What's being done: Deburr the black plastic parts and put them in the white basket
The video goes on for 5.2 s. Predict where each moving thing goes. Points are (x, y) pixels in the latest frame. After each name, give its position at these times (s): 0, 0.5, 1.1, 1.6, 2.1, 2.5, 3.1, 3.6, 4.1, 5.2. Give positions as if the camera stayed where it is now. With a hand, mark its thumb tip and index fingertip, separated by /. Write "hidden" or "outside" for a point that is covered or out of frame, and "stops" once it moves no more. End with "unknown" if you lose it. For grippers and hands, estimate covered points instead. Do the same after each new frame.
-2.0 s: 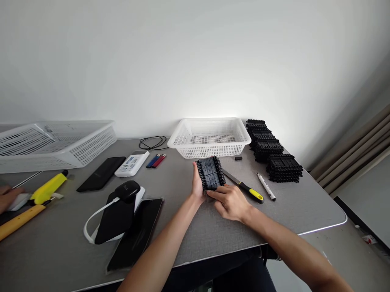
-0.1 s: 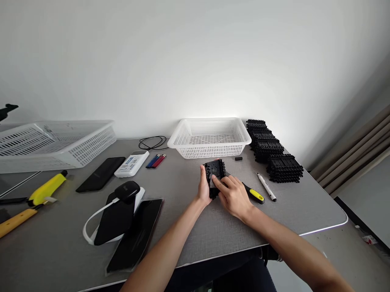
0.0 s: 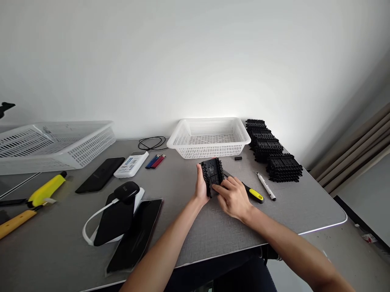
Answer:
black plastic part: (212, 174) (213, 174) (217, 172) (216, 176) (217, 177) (206, 172) (220, 181) (209, 174) (220, 182) (221, 183)
gray cloth strip: hidden hidden (225, 171) (226, 166) (230, 169) (222, 182) (230, 164) (216, 185) (227, 165) (226, 168)
left hand: (198, 163)/(217, 160) (198, 164)/(217, 161) (214, 167)/(214, 163) (216, 168)/(215, 164) (217, 168)/(216, 165) (205, 162)/(203, 161) (220, 171)/(220, 167) (207, 164)/(207, 163) (216, 168)/(217, 165) (209, 169)/(215, 166)
right hand: (219, 192)/(210, 184) (217, 195)/(207, 183) (227, 179)/(223, 164) (233, 172)/(226, 163) (235, 172)/(227, 165) (226, 184)/(220, 181) (235, 170)/(230, 159) (222, 189)/(214, 188) (232, 172)/(226, 163) (230, 172)/(225, 166)

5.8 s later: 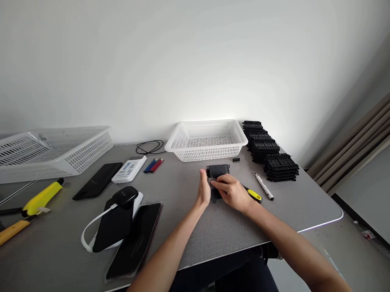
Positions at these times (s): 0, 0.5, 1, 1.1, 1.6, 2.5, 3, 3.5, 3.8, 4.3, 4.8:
black plastic part: (218, 178) (203, 164) (213, 168) (217, 172) (224, 178) (218, 176) (209, 172) (209, 169) (215, 177) (221, 165) (219, 166)
gray cloth strip: (212, 182) (215, 182) (229, 167) (232, 165) (236, 164) (236, 173) (229, 182) (224, 191) stops
left hand: (201, 169)/(214, 167) (195, 165)/(197, 162) (210, 171)/(212, 163) (213, 172)/(214, 164) (225, 182)/(224, 171) (222, 177)/(218, 169) (215, 172)/(210, 167) (211, 174)/(206, 176) (210, 180)/(209, 186) (215, 171)/(218, 168) (213, 170)/(214, 173)
right hand: (217, 187)/(208, 185) (221, 188)/(213, 185) (234, 170)/(229, 166) (237, 168)/(231, 164) (240, 166)/(237, 159) (232, 173)/(228, 170) (228, 183)/(223, 181) (225, 192)/(218, 192) (228, 169)/(221, 176) (229, 172)/(227, 167) (229, 169)/(229, 179)

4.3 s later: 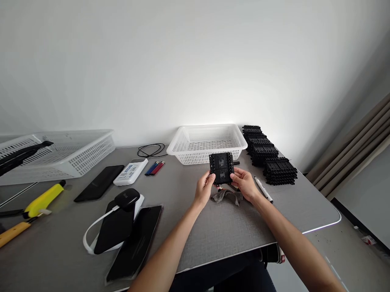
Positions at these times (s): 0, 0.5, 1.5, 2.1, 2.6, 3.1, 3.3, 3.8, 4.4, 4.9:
white marker pen: (264, 190) (264, 190) (251, 182) (245, 173) (249, 172) (240, 168) (251, 165) (235, 176) (234, 177) (241, 179)
left hand: (215, 174)/(218, 171) (213, 173)/(214, 176) (210, 172)/(208, 169) (212, 173)/(210, 168) (213, 173)/(211, 169) (214, 173)/(211, 169) (214, 174)/(211, 169) (217, 176)/(215, 170) stops
right hand: (229, 175)/(227, 170) (229, 171)/(229, 182) (255, 182)/(254, 178) (244, 163)/(247, 166) (246, 164)/(239, 159) (239, 170)/(239, 159) (241, 165)/(238, 163) (226, 178)/(226, 181) (226, 178)/(227, 183) (230, 178)/(230, 177)

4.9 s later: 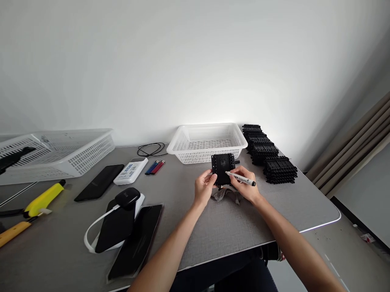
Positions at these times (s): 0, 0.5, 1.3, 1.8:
white marker pen: (241, 178) (238, 180) (240, 173) (246, 165)
right hand: (230, 177)/(230, 176) (230, 178)/(228, 177) (235, 173)/(230, 164) (238, 170)/(238, 159)

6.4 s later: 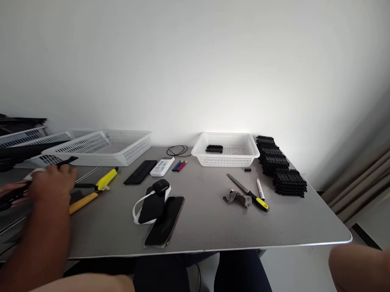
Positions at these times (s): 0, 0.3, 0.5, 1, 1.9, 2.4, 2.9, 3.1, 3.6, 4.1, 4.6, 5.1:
black plastic part: (290, 177) (290, 177) (284, 174) (279, 171) (223, 161) (226, 165) (228, 164) (231, 165) (237, 168) (242, 171) (244, 172) (240, 170)
orange utility knife: (232, 191) (232, 191) (232, 191) (232, 191) (233, 189) (235, 192) (238, 177) (236, 178) (235, 184) (236, 184) (237, 183) (242, 179)

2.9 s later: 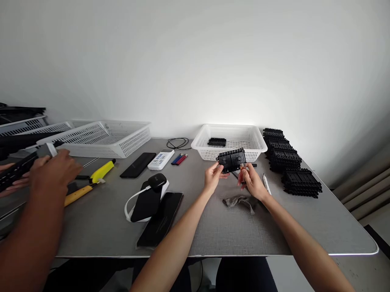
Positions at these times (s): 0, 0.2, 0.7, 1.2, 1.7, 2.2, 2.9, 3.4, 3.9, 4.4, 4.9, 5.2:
black plastic part: (232, 160) (235, 160) (242, 164) (248, 168) (251, 170) (245, 167) (242, 167) (247, 169) (240, 165) (239, 160) (239, 169) (240, 172)
orange utility knife: (243, 174) (241, 176) (239, 183) (241, 183) (242, 182) (247, 177) (255, 176) (245, 180) (243, 178) (252, 171) (253, 169) (256, 166)
left hand: (224, 166)/(222, 161) (227, 167)/(227, 162) (232, 171)/(233, 165) (236, 175)/(239, 170) (238, 177)/(241, 172) (233, 173)/(235, 166) (232, 172)/(233, 164) (235, 175)/(238, 169) (233, 171)/(233, 165) (229, 169)/(228, 163) (233, 170)/(233, 164) (232, 171)/(232, 166)
right hand: (241, 171)/(240, 171) (241, 168)/(236, 174) (238, 173)/(237, 182) (240, 174)/(240, 181) (242, 175)/(242, 180) (249, 171)/(249, 176) (255, 167)/(255, 173) (245, 173)/(245, 178) (241, 169)/(241, 178) (243, 166)/(249, 172) (246, 167)/(248, 170) (257, 165)/(256, 166)

